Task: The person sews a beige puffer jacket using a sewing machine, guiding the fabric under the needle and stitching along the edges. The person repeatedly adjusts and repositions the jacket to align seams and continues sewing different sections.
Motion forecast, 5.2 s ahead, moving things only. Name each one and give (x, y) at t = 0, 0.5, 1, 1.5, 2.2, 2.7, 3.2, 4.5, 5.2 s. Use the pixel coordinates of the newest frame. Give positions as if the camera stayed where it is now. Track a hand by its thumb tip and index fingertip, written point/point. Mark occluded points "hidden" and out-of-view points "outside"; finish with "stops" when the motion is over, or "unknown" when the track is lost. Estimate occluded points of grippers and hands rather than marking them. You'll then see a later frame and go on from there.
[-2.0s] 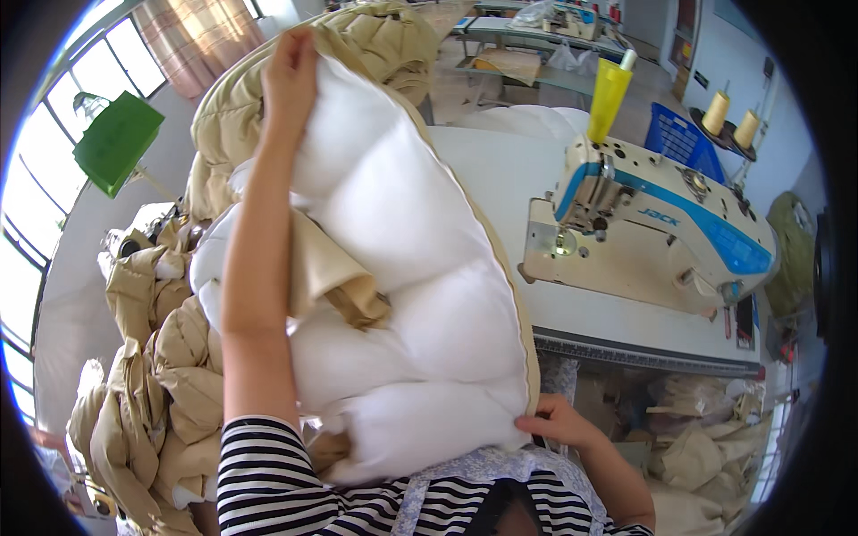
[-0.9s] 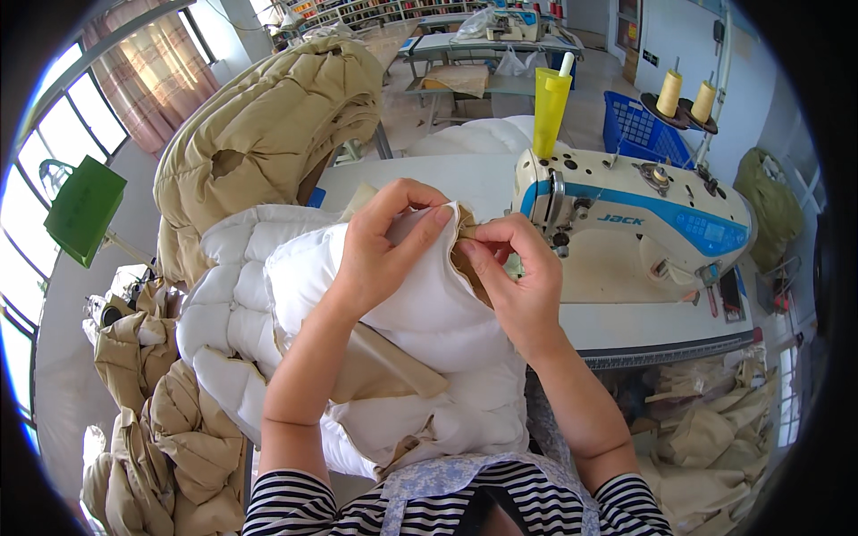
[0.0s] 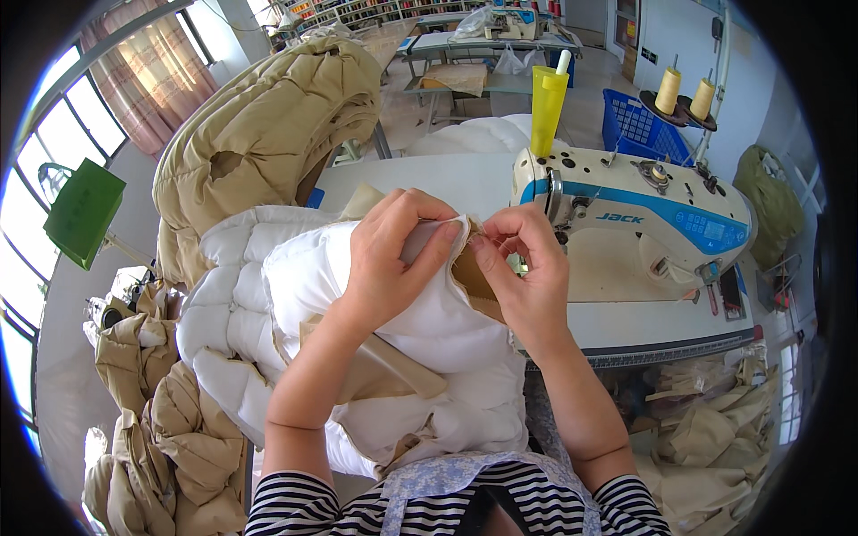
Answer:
beige puffer jacket with white padding exposed: (369, 322) (374, 323) (373, 323) (380, 321) (375, 330) (369, 324) (368, 321) (284, 349) (306, 370)
left hand: (450, 229)/(441, 221) (451, 223)/(443, 214) (444, 216)/(440, 207) (452, 230)/(448, 218) (469, 255)/(466, 241) (462, 238)/(458, 215) (443, 241)/(447, 218) unknown
right hand: (470, 240)/(482, 236) (472, 263)/(488, 243) (464, 259)/(461, 248) (475, 247)/(482, 239) (477, 274)/(494, 264) (477, 251)/(487, 247) (466, 251)/(475, 239) (467, 416)/(463, 406) (477, 415)/(487, 406)

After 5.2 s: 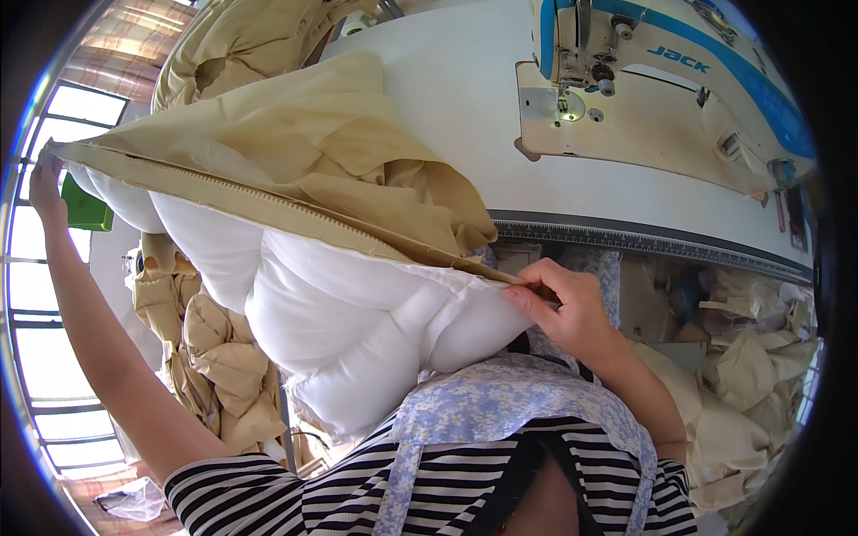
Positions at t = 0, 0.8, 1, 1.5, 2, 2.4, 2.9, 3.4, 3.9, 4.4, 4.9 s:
beige puffer jacket with white padding exposed: (308, 255) (328, 246) (333, 244) (359, 231) (367, 236) (370, 234) (330, 226) (369, 235) (370, 235) (360, 222) (336, 192)
left hand: (47, 157)/(49, 151) (56, 137)/(59, 136) (59, 126)/(63, 123) (97, 44)/(93, 45) (106, 18)/(112, 17) (111, 16)/(115, 20) (109, 17)/(118, 17) (109, 20)/(116, 20) (109, 22)/(116, 22) (129, 10)/(128, 17) outside
right hand: (506, 299)/(519, 287) (520, 292)/(536, 288) (526, 293)/(540, 289) (549, 310)/(557, 309) stops

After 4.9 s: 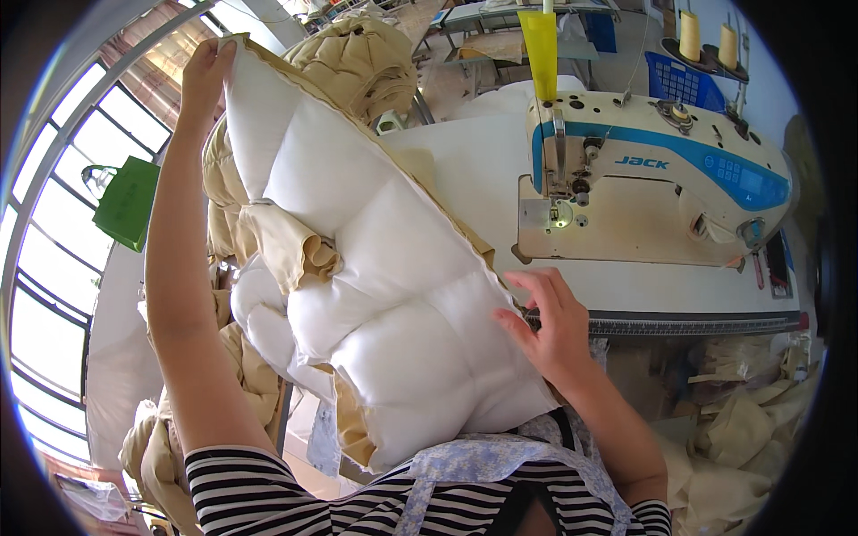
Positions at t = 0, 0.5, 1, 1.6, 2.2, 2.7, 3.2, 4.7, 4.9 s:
beige puffer jacket with white padding exposed: (369, 275) (349, 278) (336, 280) (361, 274) (419, 286) (415, 286) (414, 286) (405, 289) (401, 288)
left hand: (229, 44)/(233, 44) (236, 48)/(241, 49) (245, 44)/(251, 45) (250, 54)/(259, 48) (500, 192)/(503, 175) (491, 205)/(498, 187) (494, 208)/(499, 185) (518, 234)/(526, 197) (522, 232)/(530, 199)
right hand: (498, 314)/(514, 282) (420, 305)/(423, 290) (409, 341)/(413, 321) (500, 326)/(501, 335) (569, 294)/(580, 278) (520, 230)/(523, 211) (524, 231)/(522, 207) (544, 227)/(553, 220) (544, 226)/(555, 219)

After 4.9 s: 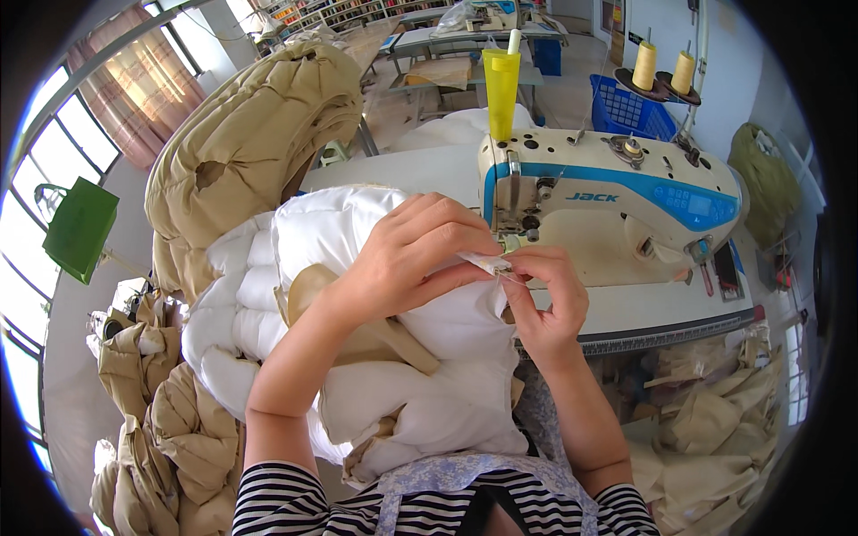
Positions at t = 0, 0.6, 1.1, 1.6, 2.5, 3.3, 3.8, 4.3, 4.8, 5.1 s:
beige puffer jacket with white padding exposed: (362, 338) (372, 327) (390, 337) (391, 327) (388, 335) (385, 311) (380, 303) (380, 294) stops
left hand: (479, 276)/(488, 247) (505, 281)/(501, 262) (508, 303)/(507, 289) (497, 285)/(498, 276) (500, 295)/(494, 287) (492, 288)/(493, 272) (488, 285)/(494, 270) (486, 278)/(493, 263) (480, 284)/(497, 264) (480, 282)/(496, 261)
right hand: (499, 268)/(511, 263) (484, 419)/(457, 371) (510, 293)/(517, 280) (511, 307)/(514, 296) (505, 296)/(512, 302) (510, 306)/(500, 287) (508, 288)/(507, 272) (513, 281)/(505, 263) stops

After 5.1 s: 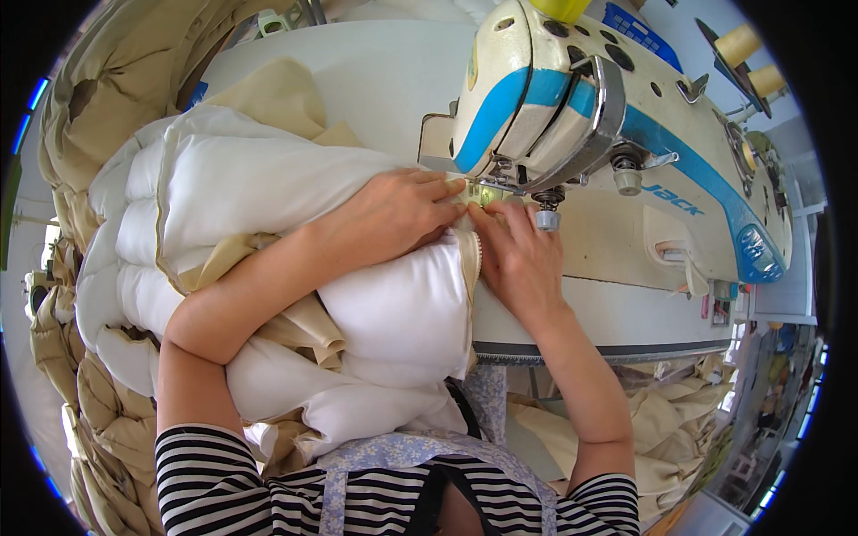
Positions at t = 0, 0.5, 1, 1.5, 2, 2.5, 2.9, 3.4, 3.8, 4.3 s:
beige puffer jacket with white padding exposed: (275, 248) (270, 266) (275, 304) (279, 320) (287, 320) (294, 301) (291, 293) (286, 275) (287, 296) (291, 307)
left hand: (432, 233)/(462, 207) (427, 218)/(443, 200) (437, 321)/(406, 290) (411, 315)/(397, 298) (418, 221)/(427, 201) (444, 290)/(459, 281) (444, 287)/(454, 270) (451, 260)/(446, 245) (405, 312)/(409, 292) (441, 320)/(460, 312)
right hand: (487, 236)/(475, 207) (483, 281)/(475, 278) (409, 404)/(407, 402) (432, 418)/(419, 403) (431, 313)/(420, 296) (436, 371)/(430, 359) (438, 373)/(436, 361) (438, 345)/(433, 340) (427, 407)/(412, 393) (427, 432)/(407, 423)

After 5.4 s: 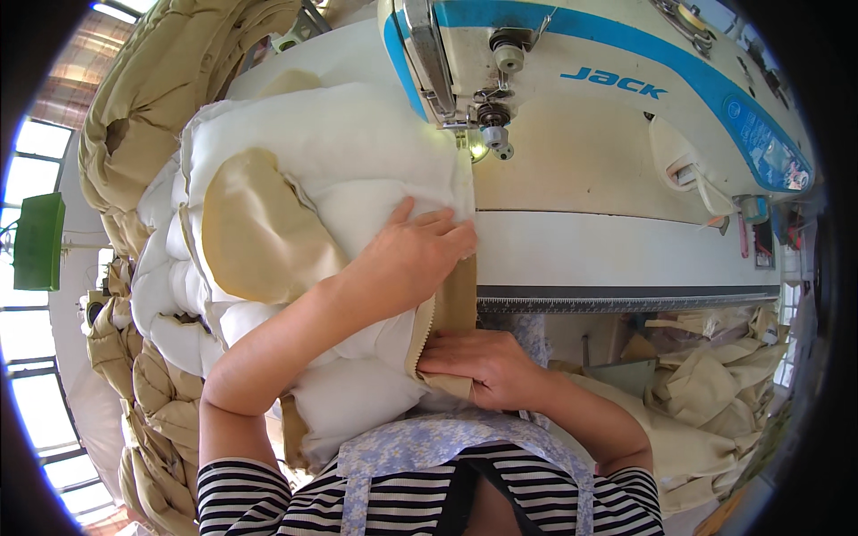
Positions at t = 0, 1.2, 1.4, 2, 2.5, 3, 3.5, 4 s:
beige puffer jacket with white padding exposed: (302, 261) (299, 258) (290, 248) (273, 172) (267, 192) (262, 199) (266, 205) (262, 211)
left hand: (446, 252)/(462, 234) (250, 377)/(274, 362) (224, 325)/(237, 309) (65, 173)/(57, 157) (334, 238)/(341, 213) (361, 206)/(371, 167) (446, 272)/(448, 256) (437, 258)/(436, 234)
right hand: (458, 372)/(416, 360) (507, 369)/(495, 371) (511, 363)/(504, 360) (356, 371)/(349, 361) (411, 377)/(407, 369) (398, 390)/(399, 383) (399, 280)/(418, 228) (431, 236)/(426, 225)

